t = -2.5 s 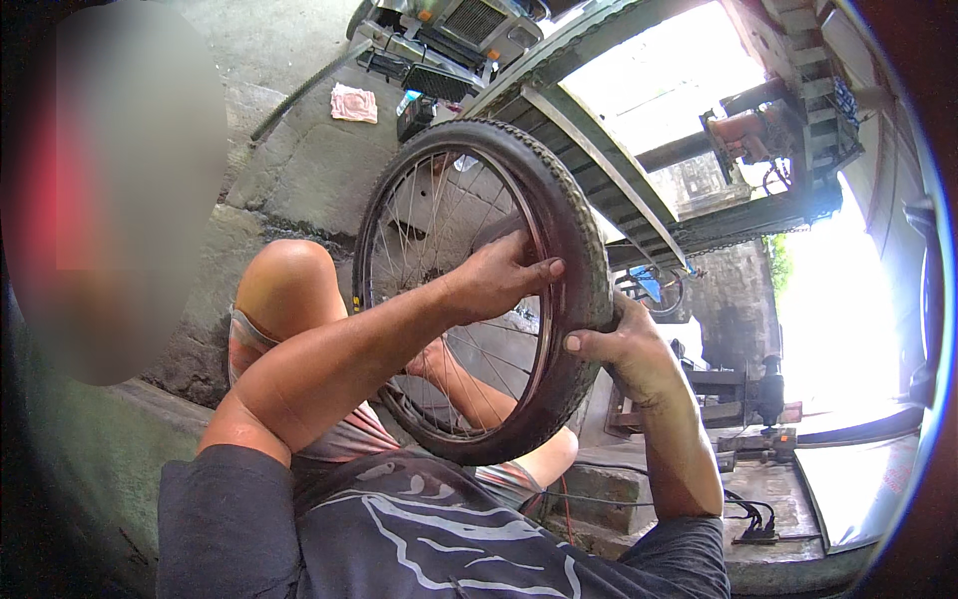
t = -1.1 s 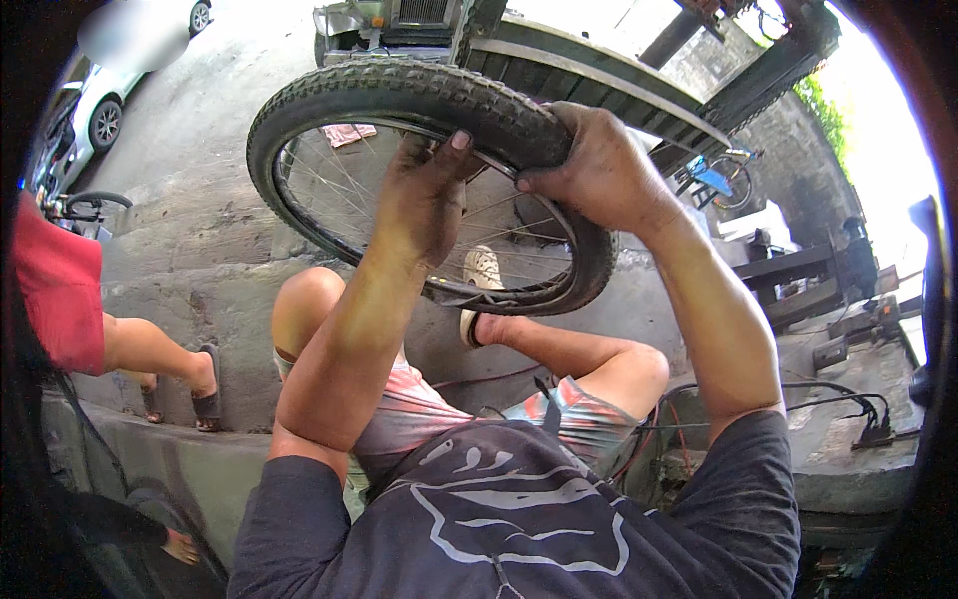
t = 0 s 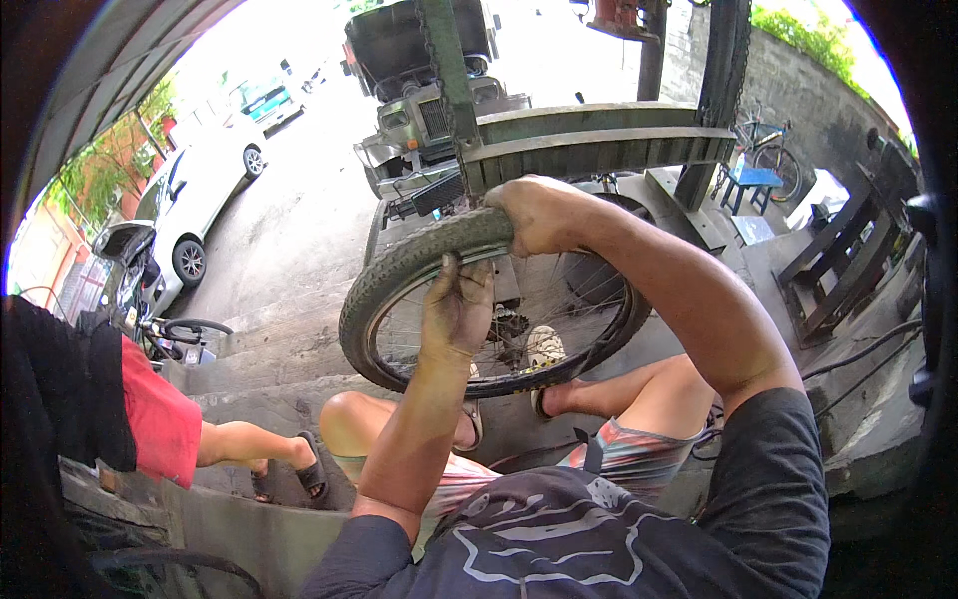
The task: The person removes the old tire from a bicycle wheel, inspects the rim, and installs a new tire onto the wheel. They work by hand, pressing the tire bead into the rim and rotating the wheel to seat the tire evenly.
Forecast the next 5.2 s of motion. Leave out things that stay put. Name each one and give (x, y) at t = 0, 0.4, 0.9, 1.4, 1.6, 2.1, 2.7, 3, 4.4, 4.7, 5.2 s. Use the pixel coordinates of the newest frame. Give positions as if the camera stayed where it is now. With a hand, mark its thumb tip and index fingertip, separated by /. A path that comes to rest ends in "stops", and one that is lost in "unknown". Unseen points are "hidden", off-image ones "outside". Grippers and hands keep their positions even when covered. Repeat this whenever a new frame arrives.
spoked bicycle wheel with black knobby tire: (497, 297) (493, 294) (509, 300) (502, 303) (512, 296) (531, 300) (565, 258) (556, 271) (528, 288) (536, 274) (533, 289)
left hand: (442, 255)/(454, 234) (431, 254)/(450, 227) (452, 271)/(456, 216) (445, 270)/(452, 221) (447, 261)/(453, 213) (465, 271)/(471, 210) (469, 218)/(454, 162) (470, 237)/(456, 197) (476, 280)/(449, 221) (471, 280)/(438, 219) (473, 302)/(447, 247)
right hand: (517, 246)/(504, 221) (520, 241)/(501, 218) (527, 253)/(509, 226) (504, 236)/(501, 204) (500, 293)/(513, 266) (491, 293)/(504, 270) (480, 209)/(468, 213) (481, 235)/(467, 241) (521, 204)/(506, 201) (511, 212)/(516, 197) (541, 191)/(539, 200)

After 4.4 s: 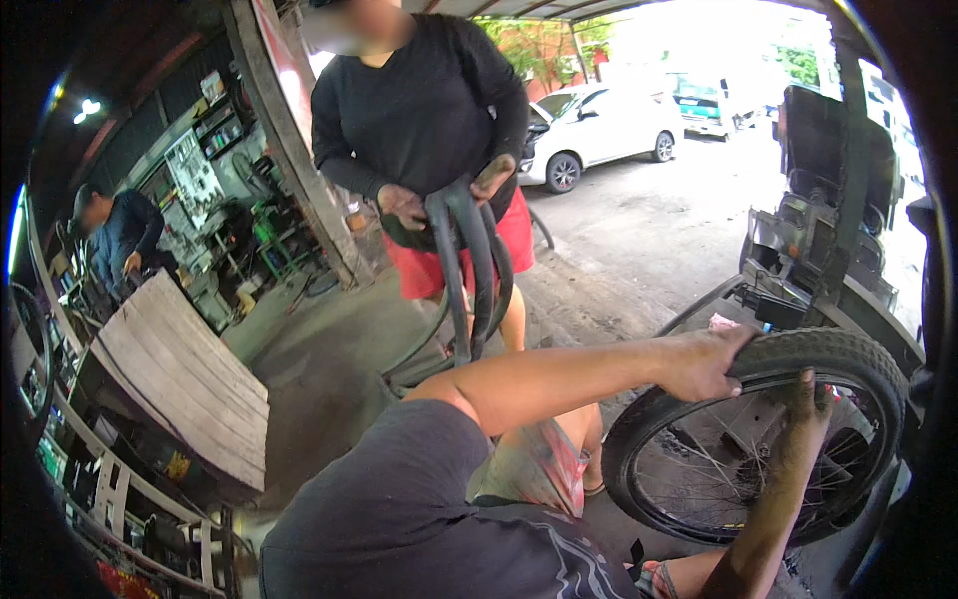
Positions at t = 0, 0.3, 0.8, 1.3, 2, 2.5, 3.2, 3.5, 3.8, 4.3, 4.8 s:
spoked bicycle wheel with black knobby tire: (753, 437) (767, 433) (754, 442) (758, 441) (771, 433) (778, 438) (783, 434) (782, 439) (784, 432) (786, 434) (783, 424)
left hand: (734, 393)/(757, 335) (732, 389)/(752, 325) (717, 405)/(740, 352) (707, 411)/(739, 345) (703, 390)/(737, 325) (699, 384)/(730, 323) (696, 374)/(707, 328) (696, 375)/(705, 336) (688, 377)/(705, 343) (673, 395)/(702, 347) (731, 372)/(745, 340)
right hand: (806, 371)/(801, 360) (795, 369)/(809, 364) (825, 375)/(820, 384) (828, 377)/(821, 384) (823, 373)/(813, 371) (827, 373)/(820, 369) (875, 393)/(864, 378) (879, 398)/(871, 379) (892, 407)/(884, 383) (874, 401)/(864, 390) (886, 404)/(858, 384)

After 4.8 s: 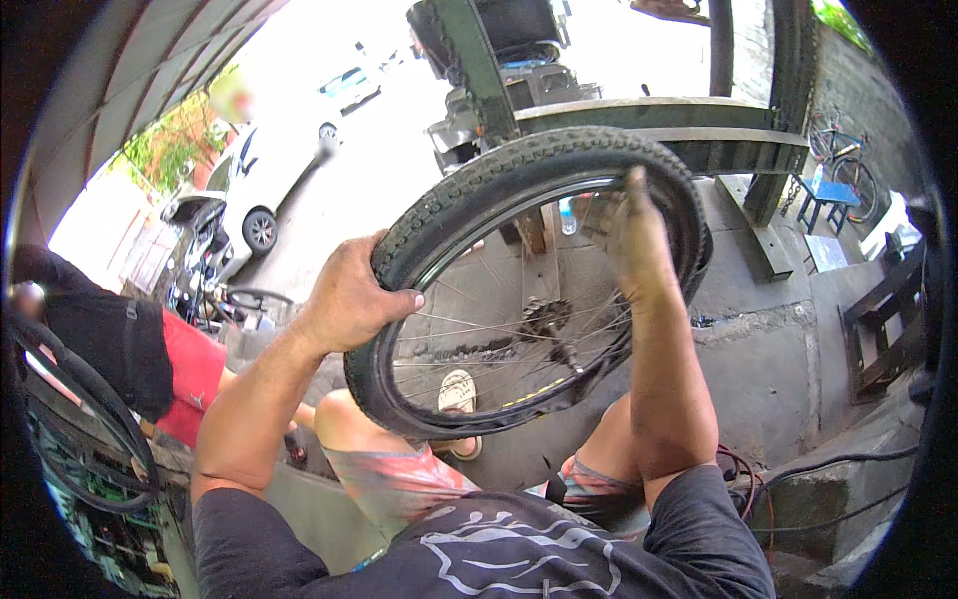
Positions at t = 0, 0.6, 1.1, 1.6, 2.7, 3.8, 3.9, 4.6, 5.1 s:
spoked bicycle wheel with black knobby tire: (524, 285) (492, 291) (526, 289) (546, 279) (549, 271) (548, 284) (543, 284) (543, 281) (543, 261)
left hand: (416, 300)/(412, 260) (413, 286)/(409, 240) (396, 302)/(384, 221) (397, 321)/(385, 243) (395, 323)/(384, 258) (393, 364)/(393, 312) (389, 358)/(384, 302) (400, 366)/(379, 319) (360, 308)/(340, 266)
right hand: (634, 167)/(587, 179) (477, 227)/(455, 230) (479, 223)/(474, 230) (511, 209)/(507, 215) (579, 178)/(572, 187) (612, 179)/(599, 187) (612, 179)/(597, 188) (654, 173)/(642, 183) (576, 175)/(590, 163)

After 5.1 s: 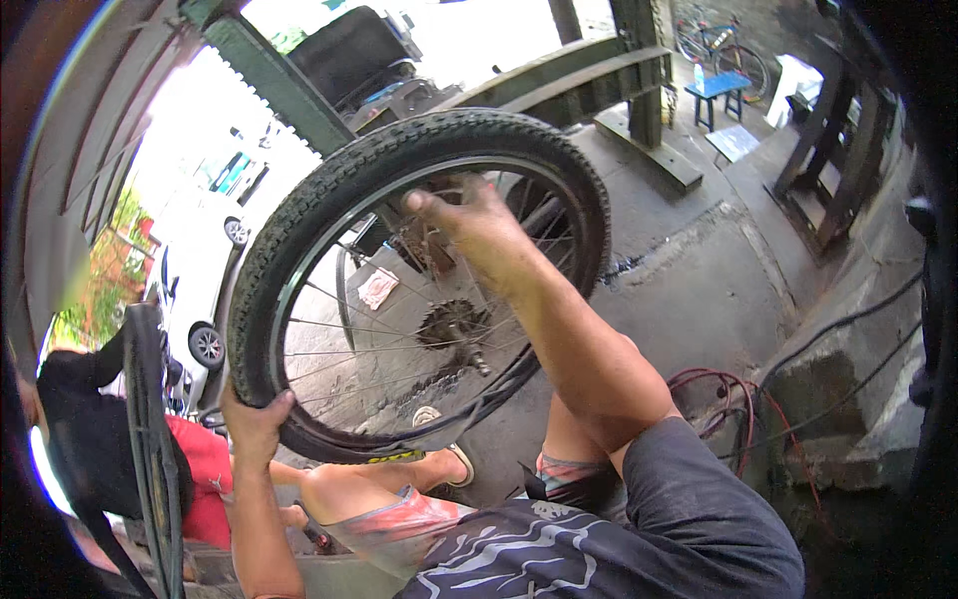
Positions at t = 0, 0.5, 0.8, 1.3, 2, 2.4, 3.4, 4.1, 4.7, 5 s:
spoked bicycle wheel with black knobby tire: (421, 288) (367, 331) (370, 338) (401, 336) (399, 328) (409, 317) (409, 321) (409, 329) (419, 332) (414, 360)
left hand: (289, 394)/(259, 363) (275, 355)/(247, 308) (308, 335)/(284, 288) (324, 347)/(306, 292) (317, 394)/(292, 337) (329, 409)/(289, 365) (336, 426)/(309, 386) (326, 426)/(300, 380) (341, 424)/(303, 388) (333, 429)/(300, 388)
right hand: (407, 198)/(427, 176) (408, 314)/(433, 309) (350, 312)/(367, 308) (367, 306)/(367, 296) (374, 284)/(374, 282) (391, 251)/(385, 250) (404, 235)/(399, 236) (428, 212)/(426, 222) (439, 216)/(438, 225) (458, 235)/(459, 249)

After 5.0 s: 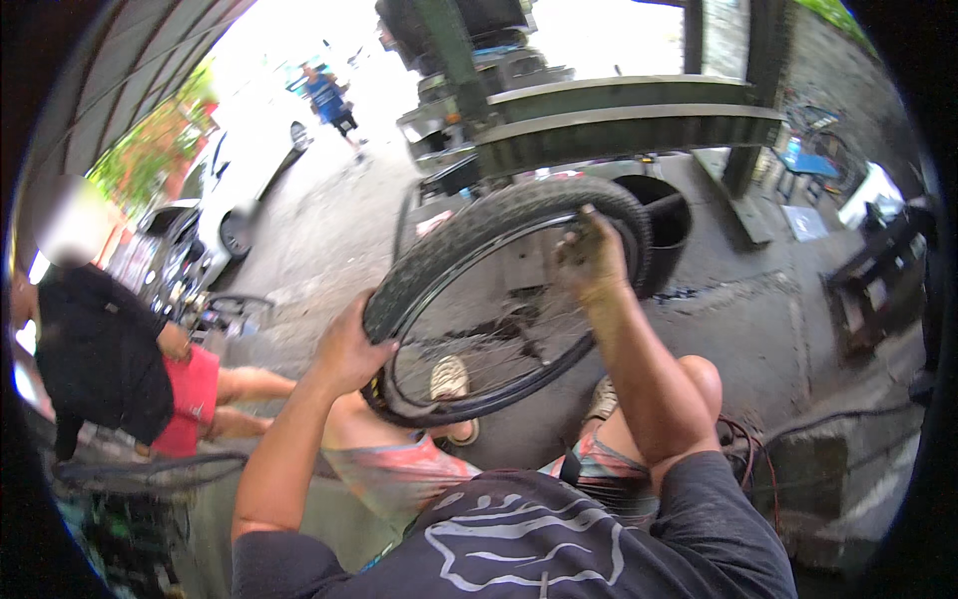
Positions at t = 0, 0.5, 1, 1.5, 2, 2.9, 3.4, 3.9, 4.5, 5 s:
spoked bicycle wheel with black knobby tire: (506, 304) (531, 325) (525, 306) (525, 313) (525, 316) (529, 309) stops
left hand: (394, 345)/(373, 292) (452, 345)/(438, 296) (481, 294)/(467, 248) (487, 312)/(474, 278) (495, 307)/(482, 278) (497, 300)/(483, 271) (495, 300)/(475, 266) (492, 299)/(476, 258) (493, 303)/(482, 257) (449, 360)/(428, 312)
right hand: (585, 205)/(581, 219) (607, 251)/(602, 251) (451, 370)/(459, 356) (448, 370)/(440, 376) (474, 388)/(477, 382) (446, 412)/(438, 403) (460, 403)/(463, 393) (459, 416)/(454, 406) (511, 304)/(518, 294) (487, 298)/(484, 271)

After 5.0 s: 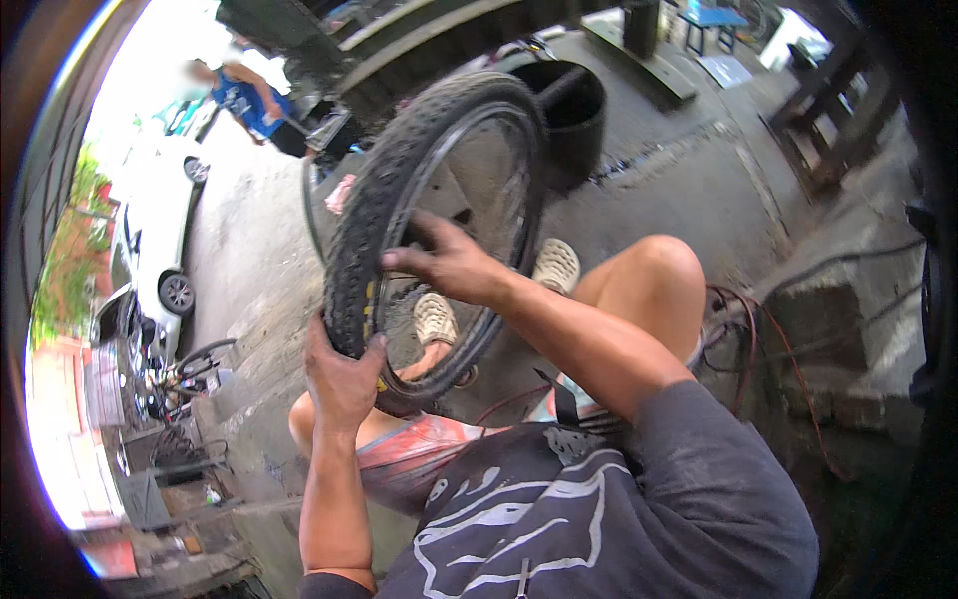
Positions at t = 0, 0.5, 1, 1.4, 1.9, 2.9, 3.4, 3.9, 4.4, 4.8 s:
spoked bicycle wheel with black knobby tire: (437, 240) (446, 223) (441, 222) (461, 237) (421, 208) (429, 228) (434, 227) (422, 206) (428, 176) (438, 196)
left hand: (377, 338)/(334, 297) (346, 325)/(285, 260) (303, 290)/(259, 200) (357, 258)/(342, 160) (288, 275)/(249, 183) (293, 302)/(251, 228) (304, 295)/(273, 216) (286, 320)/(247, 245) (304, 338)/(263, 285) (306, 362)/(271, 309)
right hand: (381, 257)/(370, 228) (378, 216)/(381, 179) (370, 151)/(371, 145) (474, 159)/(478, 150) (446, 120)/(455, 105) (443, 137)/(439, 129) (469, 129)/(462, 124) (473, 99)/(472, 99) (582, 36)/(555, 35) (646, 33)/(598, 29)

